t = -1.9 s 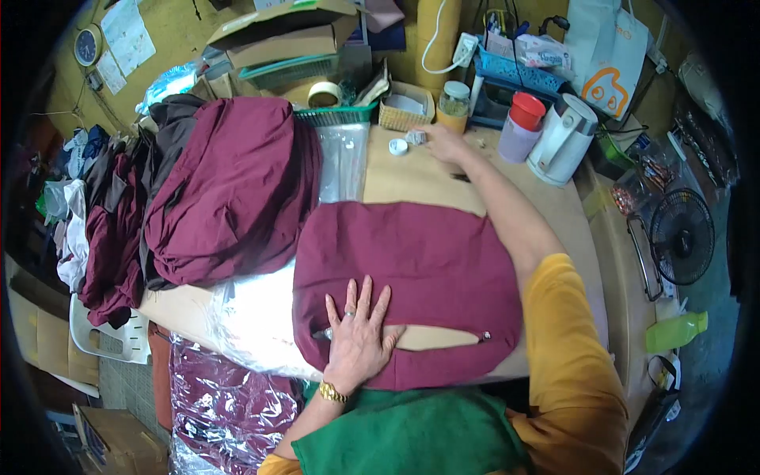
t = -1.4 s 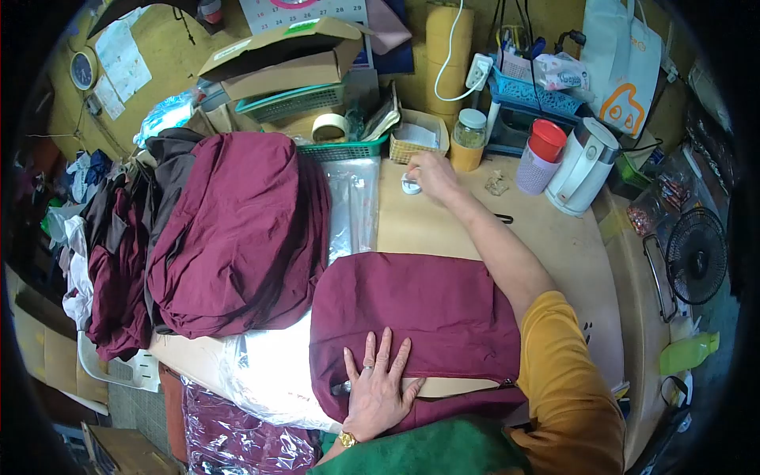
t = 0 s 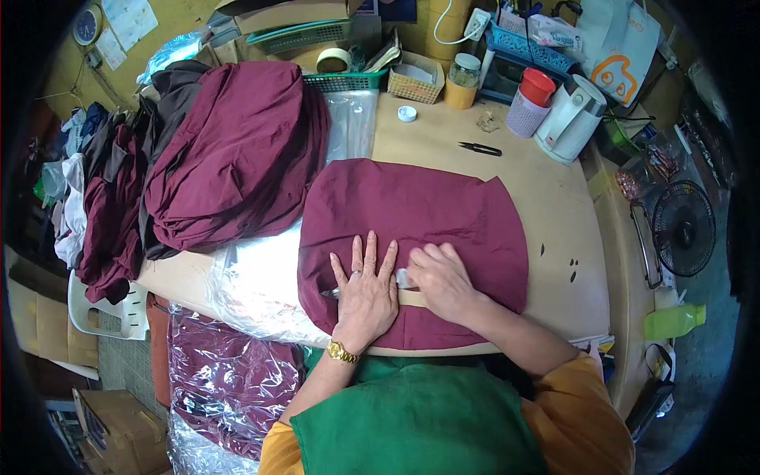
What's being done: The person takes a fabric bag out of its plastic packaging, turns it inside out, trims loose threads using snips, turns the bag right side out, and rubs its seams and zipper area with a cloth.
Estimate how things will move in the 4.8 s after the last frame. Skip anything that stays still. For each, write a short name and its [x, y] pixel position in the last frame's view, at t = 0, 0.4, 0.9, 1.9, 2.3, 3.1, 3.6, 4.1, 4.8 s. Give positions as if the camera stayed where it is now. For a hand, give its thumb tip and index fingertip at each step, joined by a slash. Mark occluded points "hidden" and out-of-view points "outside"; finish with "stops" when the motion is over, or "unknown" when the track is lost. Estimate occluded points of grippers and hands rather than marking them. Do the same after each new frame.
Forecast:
maroon fabric shoulder bag: [413, 228] [414, 228] [418, 233] [424, 243] stops
small white cloth: [404, 278] [397, 276] [408, 276] [399, 281] [398, 285] [414, 285] [419, 287] hidden hidden
left hand: [390, 280]/[392, 243] [389, 280]/[391, 243] [388, 280]/[391, 246] [399, 280]/[386, 273] stops
right hand: [416, 282]/[416, 282] [406, 279]/[403, 279] [420, 282]/[415, 283] [420, 284]/[417, 282] [413, 292]/[405, 289] [426, 299]/[423, 296] [426, 297]/[424, 296] [408, 295]/[406, 294] [436, 295]/[434, 296]

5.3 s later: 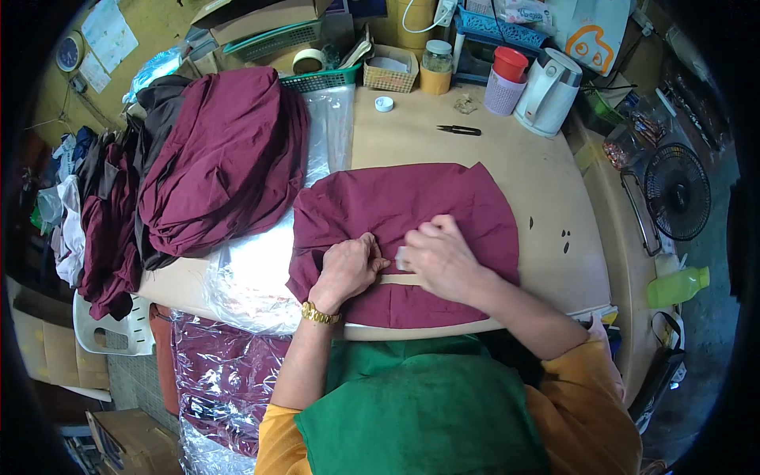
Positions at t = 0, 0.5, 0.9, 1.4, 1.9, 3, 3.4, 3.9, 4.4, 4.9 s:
maroon fabric shoulder bag: [406, 221] [403, 221] [405, 220] [404, 218] [404, 218] [417, 190] [412, 175] [420, 178] stops
small white cloth: [403, 258] [397, 261] [408, 263] hidden hidden [425, 206] [388, 216] [382, 240] [361, 263] [390, 259]
left hand: [387, 261]/[371, 255] [384, 261]/[370, 254] [382, 261]/[369, 254] [382, 260]/[368, 253] [386, 262]/[369, 255] [342, 291]/[350, 290] [358, 287]/[353, 256] [372, 273]/[355, 251] [366, 278]/[353, 247] [386, 274]/[381, 256]
right hand: [415, 266]/[415, 266] [410, 267]/[406, 267] [418, 270]/[415, 265] [400, 268]/[396, 266] [408, 268]/[405, 266] [432, 203]/[433, 205] [399, 220]/[400, 221] [382, 246]/[381, 239] [372, 261]/[374, 262] [396, 264]/[395, 255]

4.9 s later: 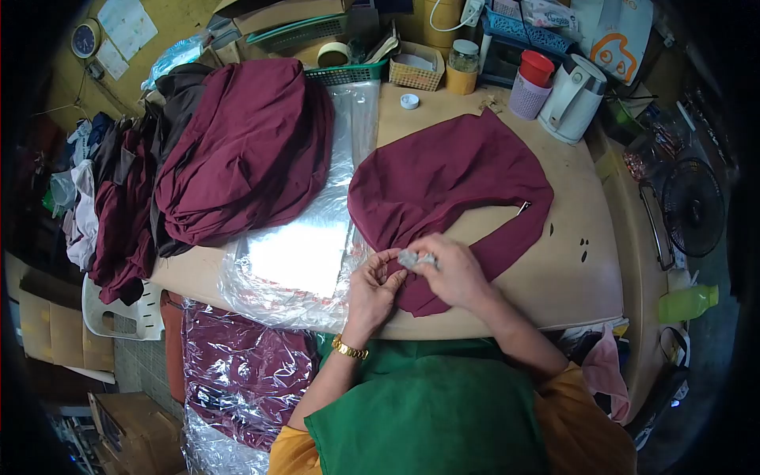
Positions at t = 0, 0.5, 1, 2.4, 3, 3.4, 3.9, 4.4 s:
small white cloth: [412, 259] [398, 256] [400, 264] [405, 258] [404, 267] [405, 255] [407, 256] [420, 238]
left hand: [407, 274]/[402, 255] [400, 275]/[394, 249] [397, 277]/[393, 250] [400, 277]/[395, 250] [399, 275]/[394, 249] [399, 275]/[395, 249] [397, 279]/[392, 250] [378, 276]/[372, 245]
right hand: [418, 264]/[418, 255] [408, 256]/[412, 255] [407, 267]/[411, 269] [414, 272]/[413, 266] [411, 276]/[415, 274] [411, 264]/[417, 263] [413, 261]/[420, 262] [441, 233]/[439, 233]

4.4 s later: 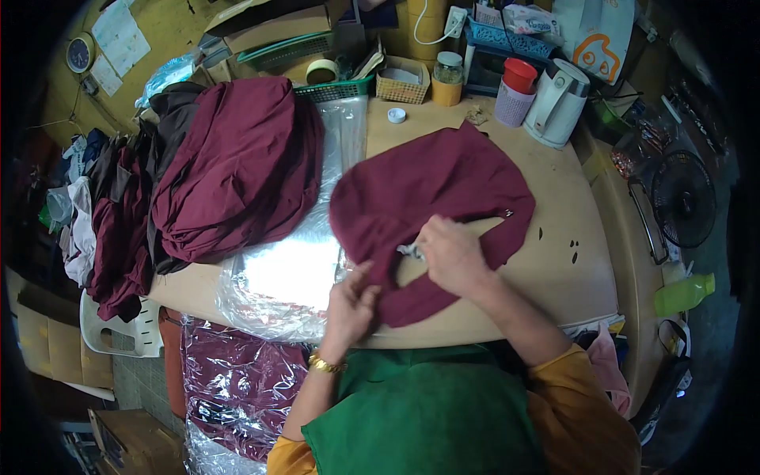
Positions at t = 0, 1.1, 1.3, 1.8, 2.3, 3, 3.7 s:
maroon fabric shoulder bag: [430, 190] [375, 170] [373, 171] [372, 174] [366, 176] stops
small white cloth: [410, 249] [404, 188] [407, 193] [412, 281] [402, 278] [417, 249] [412, 257]
left hand: [371, 288]/[364, 258] [424, 280]/[419, 273] [418, 292]/[420, 270] [415, 287]/[404, 255] [407, 291]/[387, 248] [407, 292]/[392, 253] [408, 294]/[397, 254]
right hand: [430, 244]/[428, 243] [392, 186]/[400, 187] [393, 197]/[394, 192] [416, 279]/[414, 265] [406, 279]/[409, 272] [420, 253]/[423, 248] [420, 252]/[423, 249]

